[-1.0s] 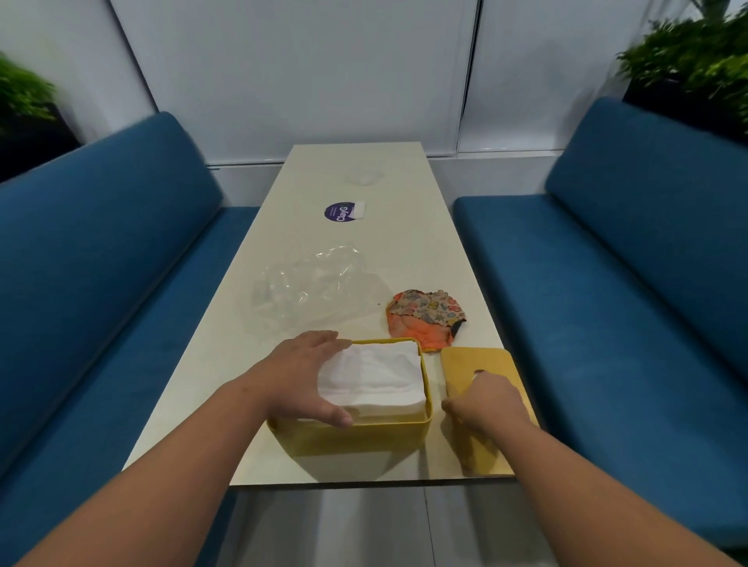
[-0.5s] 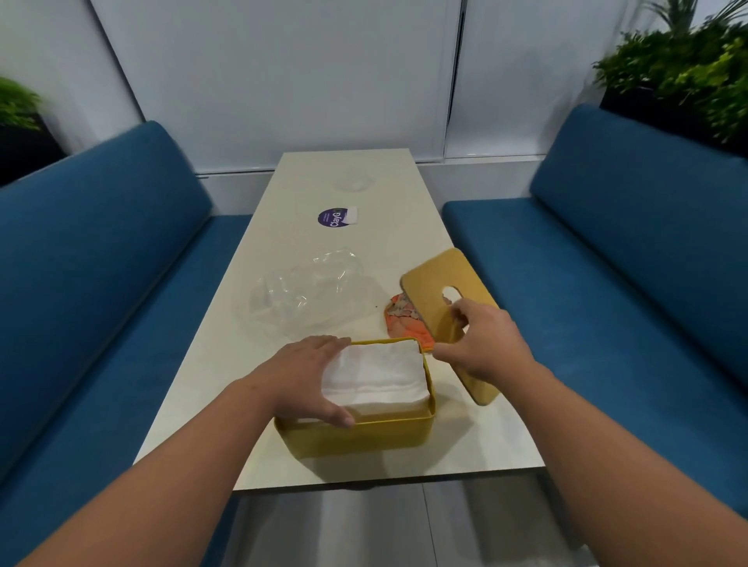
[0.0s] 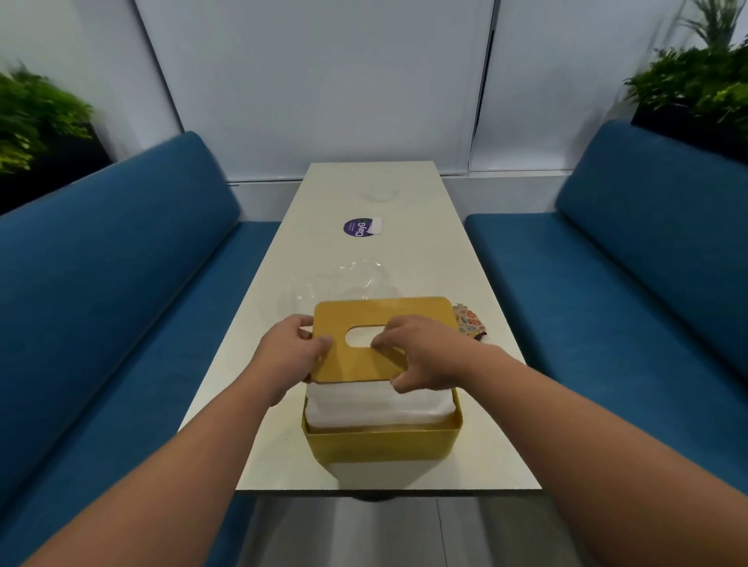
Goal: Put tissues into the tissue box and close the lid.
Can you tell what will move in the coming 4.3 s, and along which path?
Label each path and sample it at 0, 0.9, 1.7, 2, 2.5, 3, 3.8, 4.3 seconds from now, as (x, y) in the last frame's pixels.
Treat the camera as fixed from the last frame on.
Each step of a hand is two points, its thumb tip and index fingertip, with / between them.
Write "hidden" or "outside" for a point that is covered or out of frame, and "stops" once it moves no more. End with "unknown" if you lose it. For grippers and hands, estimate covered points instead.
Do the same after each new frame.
yellow slotted tissue box lid: (385, 339) (380, 387) stops
white tissue: (376, 396) (376, 396) (376, 396) (376, 396) (376, 396) (383, 383) (377, 369) (376, 369)
left hand: (331, 332)/(320, 320) (334, 386)/(310, 361) (343, 449)/(352, 343) (347, 449)/(347, 347) (376, 384)/(377, 362) (381, 379)/(382, 372) (358, 359)/(361, 367) (356, 350)/(360, 356)
right hand: (387, 381)/(368, 340) (379, 425)/(363, 381) (428, 440)/(416, 336) (426, 440)/(422, 335) (393, 378)/(389, 363) (385, 383)/(384, 378) (388, 357)/(386, 357) (391, 362)/(388, 351)

